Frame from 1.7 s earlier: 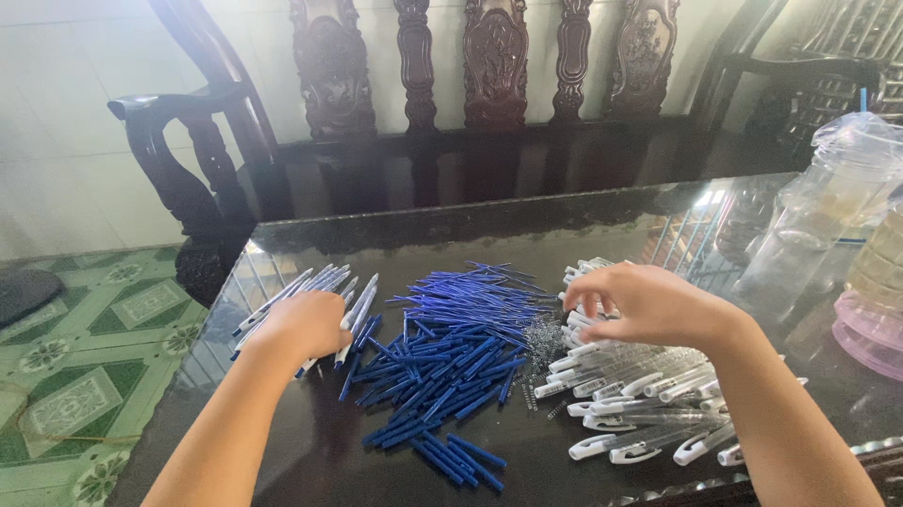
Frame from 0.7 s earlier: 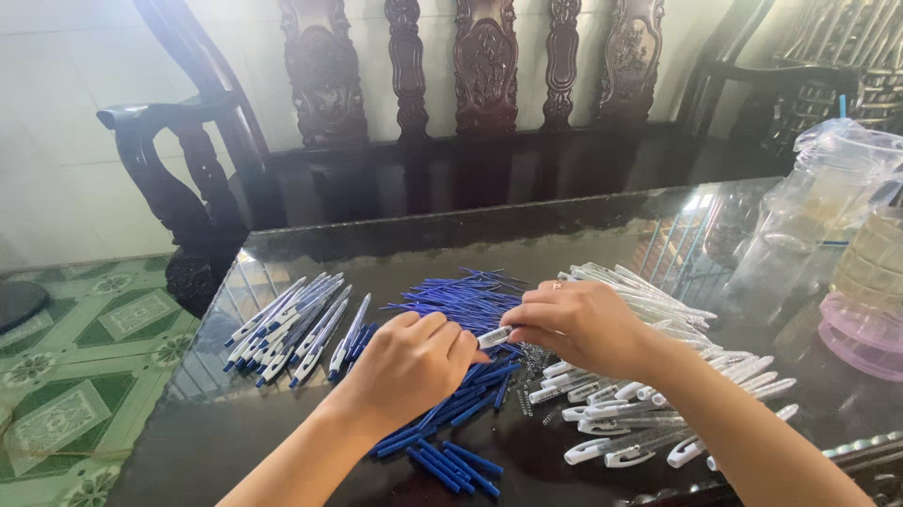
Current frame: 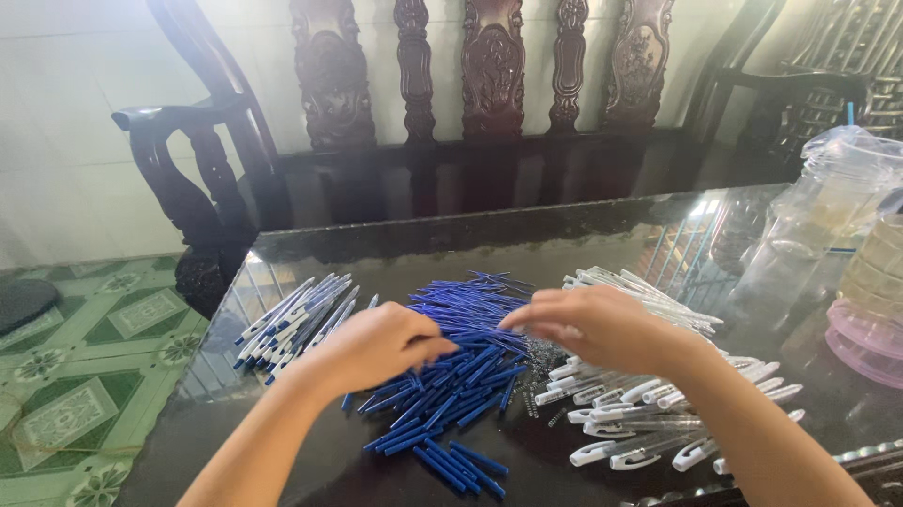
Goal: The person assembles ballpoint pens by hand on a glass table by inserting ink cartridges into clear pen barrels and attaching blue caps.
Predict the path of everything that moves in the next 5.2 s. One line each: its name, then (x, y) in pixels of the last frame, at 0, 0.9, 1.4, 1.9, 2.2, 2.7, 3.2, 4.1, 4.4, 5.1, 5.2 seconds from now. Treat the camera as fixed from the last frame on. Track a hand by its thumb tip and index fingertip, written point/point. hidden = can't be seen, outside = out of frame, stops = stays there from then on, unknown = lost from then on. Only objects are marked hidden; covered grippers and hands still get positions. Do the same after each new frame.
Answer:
clear pen with white clip: (543, 328) (587, 324) (613, 309) hidden hidden hidden hidden hidden hidden hidden hidden
clear pen with white clip: (370, 306) (370, 306) (370, 306) (370, 306) (380, 318) (402, 274) (530, 324) (522, 332) (533, 338) stops
left hand: (450, 350)/(431, 370) (440, 323)/(424, 300) (335, 339)/(320, 334) (350, 360)/(335, 349) (344, 361)/(346, 367) (362, 313)/(342, 307) (504, 336)/(464, 352) (490, 342)/(478, 358) (471, 350)/(471, 361) (501, 348)/(488, 344) (497, 348)/(483, 344)
right hand: (532, 333)/(503, 330) (579, 342)/(558, 337) (608, 334)/(593, 327) (588, 324)/(587, 319) (577, 320)/(573, 309) (556, 303)/(547, 276) (530, 338)/(526, 337) (528, 337)/(493, 332) (521, 350)/(492, 344) stops

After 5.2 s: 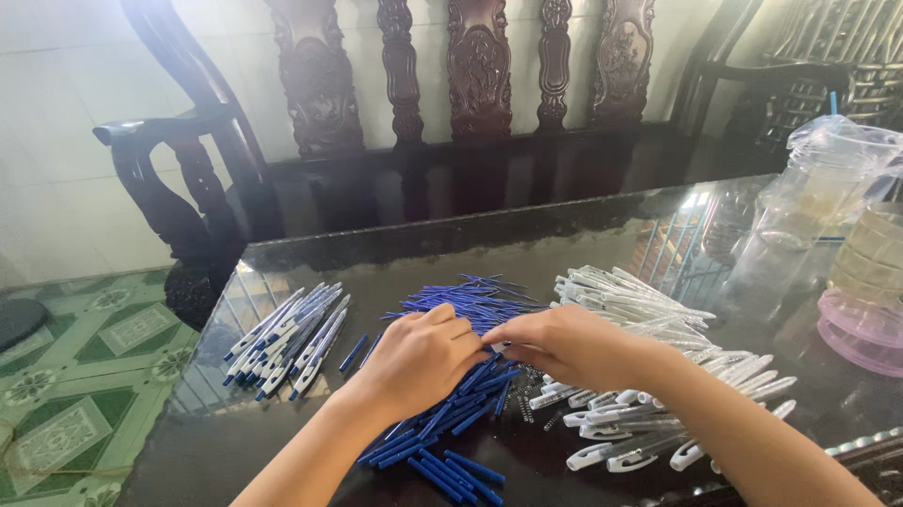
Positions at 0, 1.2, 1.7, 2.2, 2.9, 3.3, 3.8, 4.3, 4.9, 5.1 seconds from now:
clear pen with white clip: (502, 346) (520, 345) (568, 324) (580, 309) hidden hidden hidden hidden hidden hidden
clear pen with white clip: (319, 352) (319, 352) (319, 352) (319, 352) (339, 334) (509, 310) (515, 319) (506, 332) (544, 313) (529, 330)
left hand: (485, 353)/(470, 349) (503, 348)/(498, 348) (414, 308)/(415, 320) (327, 344)/(310, 338) (319, 363)/(316, 355) (464, 336)/(468, 327) (463, 335)/(462, 330) (492, 341)/(468, 348) (421, 369)/(378, 356) (488, 355)/(476, 342)
right hand: (508, 354)/(485, 345) (520, 348)/(498, 369) (564, 342)/(552, 336) (573, 333)/(565, 325) (580, 349)/(584, 330) (517, 342)/(501, 284) (525, 327)/(546, 321) (507, 335)/(495, 330) (523, 314)/(517, 317) (510, 330)/(500, 343)

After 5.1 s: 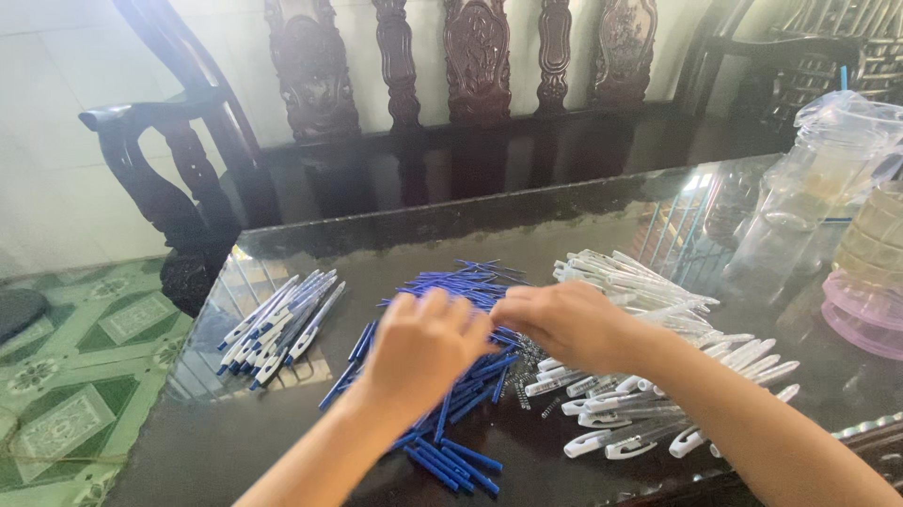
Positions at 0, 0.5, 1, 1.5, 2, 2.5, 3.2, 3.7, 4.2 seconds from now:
clear pen with white clip: (525, 321) (542, 314) (582, 300) hidden hidden hidden hidden hidden hidden
clear pen with white clip: (315, 323) (315, 323) (315, 323) (315, 323) (331, 308) (473, 310) (477, 322) (534, 301) (578, 305)
left hand: (485, 344)/(471, 331) (432, 315)/(434, 315) (376, 302)/(364, 272) (273, 348)/(278, 341) (294, 343)/(310, 332) (456, 327)/(469, 311) (450, 329)/(433, 347) (422, 356)/(392, 346) (407, 310)/(407, 314)
right hand: (506, 319)/(496, 332) (516, 317)/(509, 316) (571, 327)/(560, 326) (607, 351)/(591, 345) (554, 333)/(558, 315) (508, 320)/(480, 313) (496, 323)/(467, 321) (521, 302)/(492, 305) (546, 327)/(530, 323)

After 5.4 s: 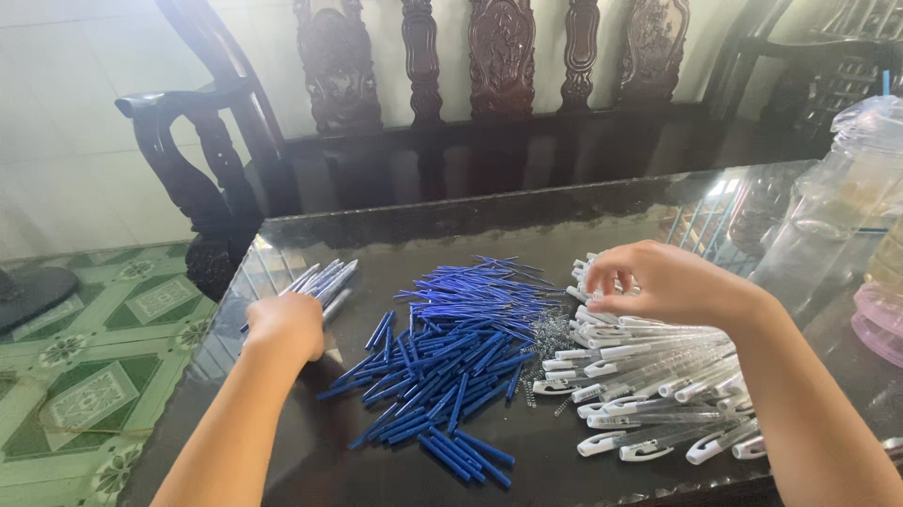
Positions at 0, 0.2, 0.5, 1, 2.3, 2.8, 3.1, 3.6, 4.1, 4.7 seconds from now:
clear pen with white clip: (332, 307) (361, 305) (523, 325) (519, 342) (585, 322) hidden hidden hidden hidden hidden
clear pen with white clip: hidden hidden hidden (330, 308) (330, 308) (330, 308) (336, 309) (512, 304) (541, 317) (551, 313)
left hand: (301, 343)/(305, 331) (342, 329)/(331, 320) (518, 344)/(521, 330) (473, 333)/(467, 361) (411, 289)/(406, 275) (333, 318)/(314, 311) (303, 332)/(307, 328) (462, 314)/(465, 311) (494, 324)/(475, 334) (461, 323)/(448, 334)
right hand: (587, 306)/(595, 306) (572, 299)/(570, 290) (524, 340)/(484, 303) (522, 346)/(516, 338) (585, 337)/(577, 335) (611, 331)/(614, 341) (587, 325)/(616, 318) (519, 362)/(502, 270) (532, 323)/(521, 316) (551, 315)/(505, 317)

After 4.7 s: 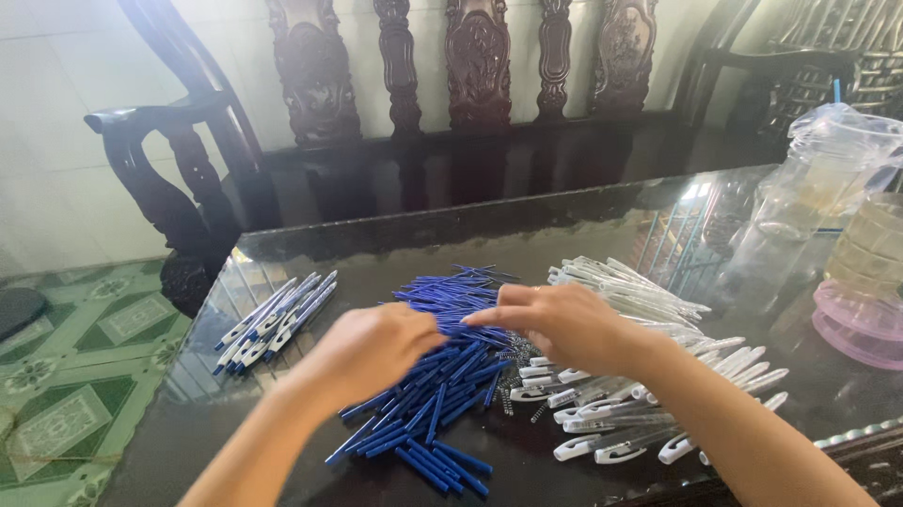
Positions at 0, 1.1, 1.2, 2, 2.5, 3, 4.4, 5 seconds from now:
clear pen with white clip: (511, 324) (568, 311) (567, 311) (552, 313) (546, 315) (523, 310) (546, 305) hidden
left hand: (434, 336)/(423, 347) (410, 307)/(403, 298) (406, 310)/(401, 297) (410, 328)/(403, 326) (410, 329)/(405, 329) (411, 329)/(407, 324) (390, 311)/(387, 302) (286, 353)/(272, 337)
right hand: (521, 324)/(477, 328) (554, 328)/(537, 333) (556, 330)/(541, 333) (533, 330)/(534, 325) (527, 335)/(533, 330) (510, 331)/(516, 325) (522, 319)/(531, 318) (589, 315)/(583, 299)

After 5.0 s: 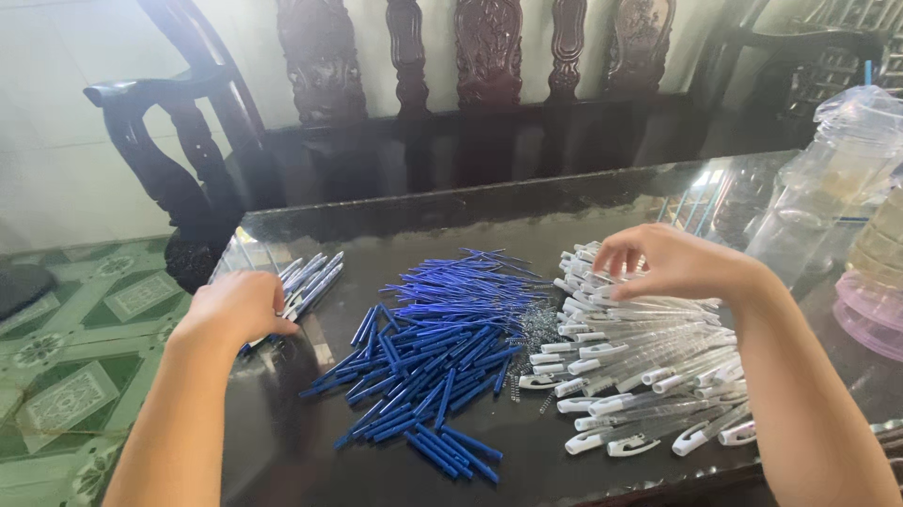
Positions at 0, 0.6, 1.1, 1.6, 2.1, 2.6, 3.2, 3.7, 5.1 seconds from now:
clear pen with white clip: hidden (319, 291) (491, 306) (498, 314) (545, 287) (556, 281) (584, 300) (585, 280) hidden
clear pen with white clip: hidden hidden (335, 277) (335, 277) (335, 277) (335, 277) (335, 277) (335, 277) (511, 310)
left hand: (292, 330)/(277, 314) (272, 320)/(289, 324) (466, 308)/(476, 305) (482, 333)/(457, 328) (391, 343)/(384, 357) (417, 342)/(410, 337) (421, 290)/(411, 296) (337, 302)/(329, 293) (466, 323)/(455, 326)
right hand: (606, 298)/(599, 282) (576, 270)/(571, 255) (509, 312)/(487, 302) (505, 316)/(485, 310) (538, 289)/(501, 294) (544, 284)/(511, 287) (568, 304)/(535, 314) (597, 280)/(572, 293) (519, 316)/(513, 310)

